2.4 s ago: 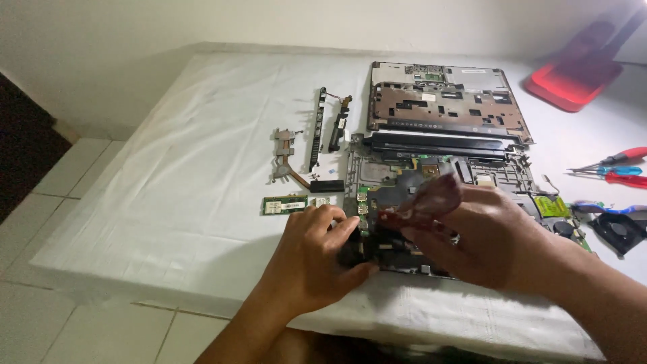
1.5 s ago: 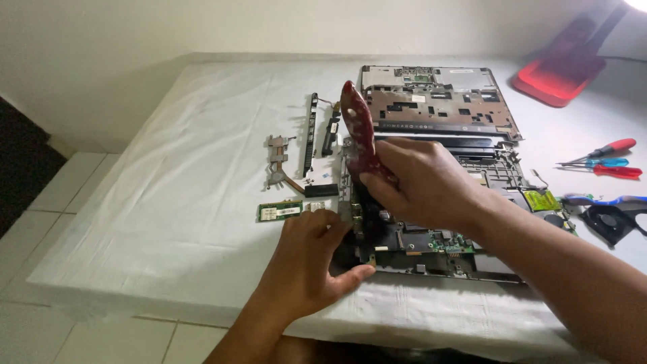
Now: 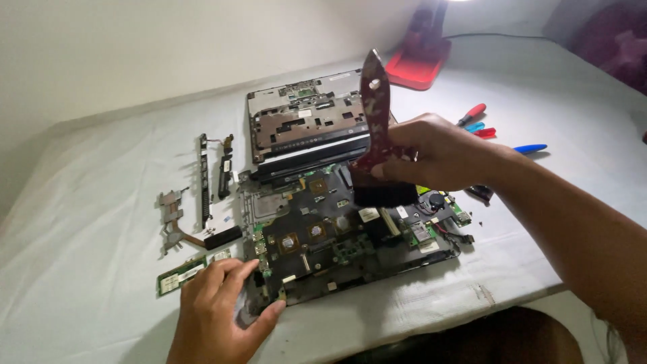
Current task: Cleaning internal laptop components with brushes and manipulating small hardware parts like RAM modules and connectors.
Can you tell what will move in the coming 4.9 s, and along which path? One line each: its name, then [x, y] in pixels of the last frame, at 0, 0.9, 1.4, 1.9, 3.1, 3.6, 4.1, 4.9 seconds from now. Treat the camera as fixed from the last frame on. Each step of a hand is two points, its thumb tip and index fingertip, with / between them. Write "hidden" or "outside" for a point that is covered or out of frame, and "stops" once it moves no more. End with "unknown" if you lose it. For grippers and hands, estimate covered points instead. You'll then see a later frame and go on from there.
red-handled paintbrush: [380, 147] [468, 106] [481, 99] [464, 115] [520, 71] [467, 77] [463, 84] [455, 95]
left hand: [279, 302]/[255, 262] [423, 229]/[426, 238] [426, 238]/[441, 238] [449, 232]/[451, 237] [410, 207]/[407, 209] [398, 216]/[393, 214] [398, 225]/[393, 221] [399, 232]/[390, 228]
right hand: [378, 171]/[379, 168] [432, 126]/[432, 111] [439, 122]/[435, 105] [423, 144]/[409, 133] [472, 89]/[482, 70] [456, 78]/[482, 64] [454, 79]/[464, 76] [463, 87]/[462, 90]

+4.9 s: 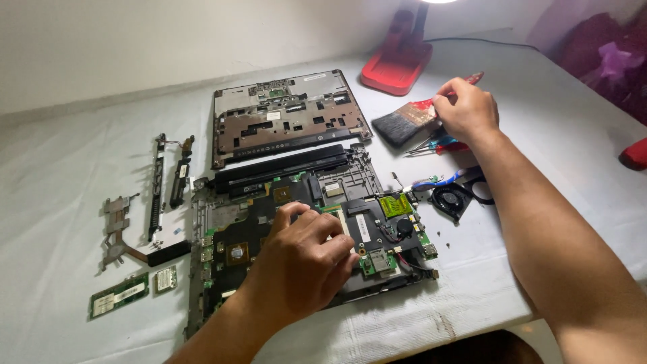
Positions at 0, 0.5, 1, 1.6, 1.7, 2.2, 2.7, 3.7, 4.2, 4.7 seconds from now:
small power jack cable with red and black wires: [416, 268] [416, 268] [416, 268] [416, 268] [416, 268] [400, 257] [401, 258] [447, 219] [425, 229] [378, 233]
left hand: [354, 258]/[345, 253] [356, 258]/[345, 253] [356, 258]/[342, 255] [363, 260]/[354, 265] [370, 269]/[371, 260] [382, 268]/[374, 259] [382, 268]/[380, 261] [381, 264]/[381, 264] [392, 262]/[385, 253] [374, 239]/[375, 235]
right hand: [439, 97]/[438, 100] [447, 128]/[434, 127] [456, 122]/[449, 135] [427, 195]/[431, 208] [413, 245]/[421, 257] [411, 262]/[417, 268] [413, 265]/[429, 270] [459, 219]/[453, 227] [431, 234]/[427, 233] [387, 236]/[376, 232]

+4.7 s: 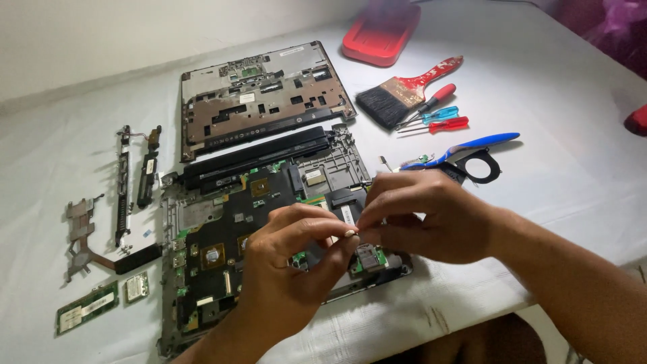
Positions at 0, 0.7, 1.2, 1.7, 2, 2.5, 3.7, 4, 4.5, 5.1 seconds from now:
blue toothbrush: [459, 148] [451, 154] [441, 149] [364, 216] [358, 211] [365, 210] [368, 210] [369, 202] [362, 224] [362, 218]
small power jack cable with red and black wires: [358, 233] [321, 238] [314, 226] [302, 225] [296, 226] [296, 224] [298, 218] [298, 219] [296, 227] [290, 223]
left hand: [353, 240]/[353, 236] [326, 244]/[336, 244] [319, 231]/[324, 235] [305, 232]/[309, 237] [300, 233]/[305, 242] [299, 233]/[302, 242] [308, 225]/[307, 227] [301, 221]/[297, 217] [297, 213]/[287, 215] [287, 211]/[281, 209]
right hand: [367, 235]/[355, 231] [454, 156]/[454, 153] [443, 157]/[447, 154] [385, 219]/[374, 221] [384, 213]/[368, 208] [391, 214]/[376, 207] [394, 214]/[377, 206] [398, 210]/[379, 196] [389, 221]/[372, 221] [386, 221]/[371, 214]

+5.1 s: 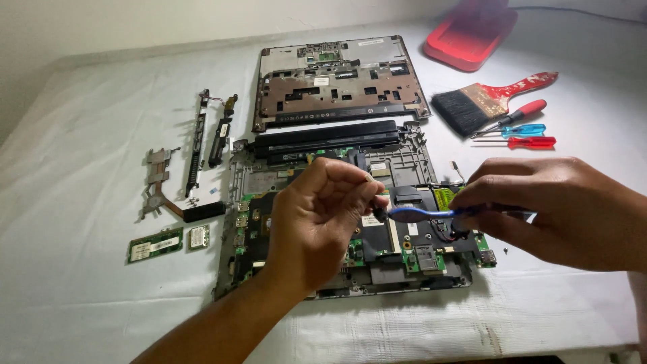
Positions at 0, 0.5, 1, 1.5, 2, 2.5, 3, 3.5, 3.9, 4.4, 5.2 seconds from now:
blue toothbrush: [458, 212] [455, 215] [447, 227] [456, 211] [454, 223] [496, 264] [552, 252] [562, 255] [546, 263] [541, 245] [509, 229]
small power jack cable with red and black wires: [377, 203] [374, 199] [375, 202] [377, 204] [371, 203] [417, 207] [506, 220] [513, 234] stops
left hand: [376, 191]/[369, 188] [370, 190]/[369, 185] [375, 193]/[371, 185] [377, 194]/[374, 188] [373, 188]/[377, 184] [395, 210]/[388, 204] [415, 244]/[413, 230] [417, 254]/[413, 252] [415, 252]/[412, 252] [410, 259]/[406, 254] [401, 270]/[390, 261]
right hand: [471, 223]/[453, 213] [468, 226]/[448, 214] [463, 230]/[437, 226] [470, 217]/[449, 209] [462, 231]/[439, 227] [427, 252]/[428, 211] [518, 236]/[504, 225] [547, 255]/[532, 247] [516, 263]/[513, 256] [518, 250]/[511, 238] [530, 226]/[494, 219]

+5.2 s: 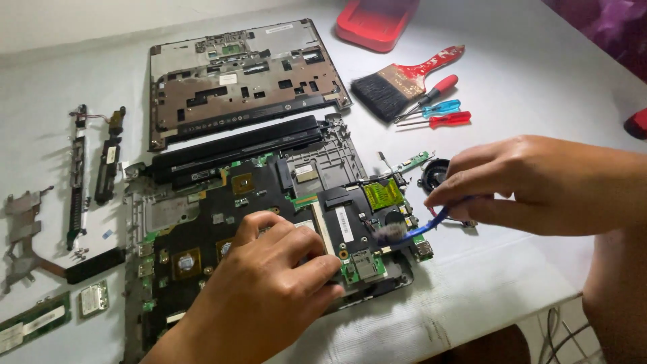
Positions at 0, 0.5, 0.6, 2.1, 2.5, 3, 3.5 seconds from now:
blue toothbrush: [438, 218] [429, 220] [435, 241] [472, 219] [440, 156] [459, 170] [453, 198]
left hand: [340, 282]/[324, 278] [337, 278]/[312, 289] [336, 277]/[312, 289] [333, 271]/[314, 288] [344, 279]/[321, 288] [430, 271]/[397, 230] [397, 241]/[403, 249]
right hand: [456, 213]/[424, 209] [445, 232]/[439, 227] [450, 247]/[453, 243] [487, 223]/[477, 216] [452, 167]/[445, 149] [462, 185]/[481, 174] [463, 210]/[483, 200]

